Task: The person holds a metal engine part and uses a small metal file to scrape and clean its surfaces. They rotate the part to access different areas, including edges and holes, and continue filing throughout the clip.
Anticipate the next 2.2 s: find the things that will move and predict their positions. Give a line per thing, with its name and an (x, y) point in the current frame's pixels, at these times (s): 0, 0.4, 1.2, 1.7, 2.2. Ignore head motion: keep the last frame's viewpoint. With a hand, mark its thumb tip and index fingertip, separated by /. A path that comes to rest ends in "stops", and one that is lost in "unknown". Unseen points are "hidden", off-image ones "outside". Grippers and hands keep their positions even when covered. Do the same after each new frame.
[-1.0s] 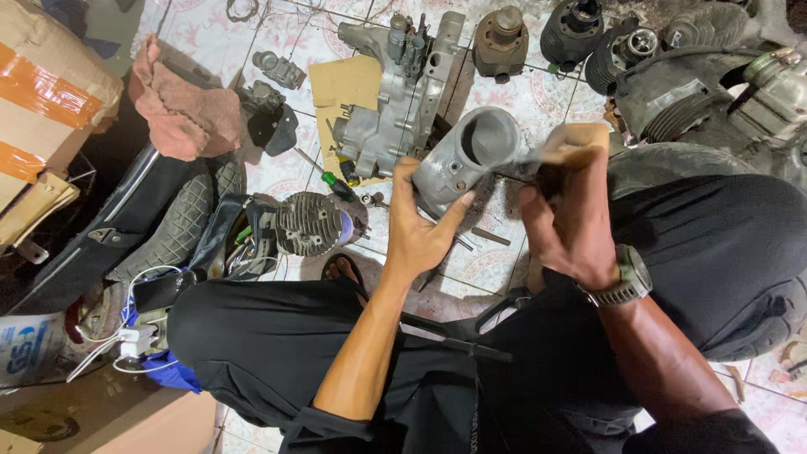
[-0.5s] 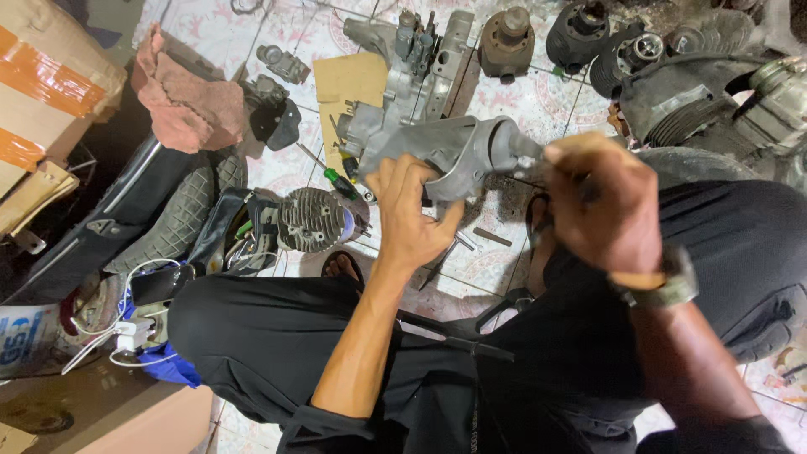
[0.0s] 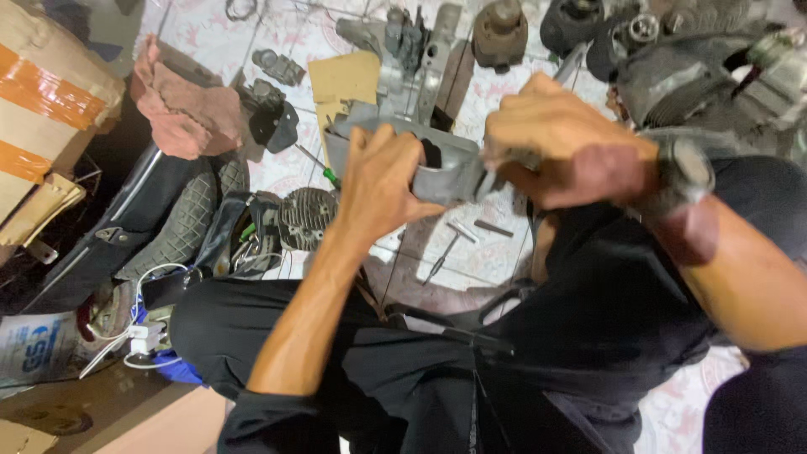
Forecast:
flat metal file: (530, 116) (547, 102) (504, 121) (523, 106) (539, 88)
left hand: (466, 210)/(414, 181) (447, 213)/(406, 172) (447, 200)/(415, 167) (458, 206)/(414, 169) (457, 174)/(409, 182)
right hand: (500, 165)/(505, 175) (512, 138)/(513, 141) (497, 171)/(524, 187) (486, 144)/(492, 153) (505, 147)/(524, 145)

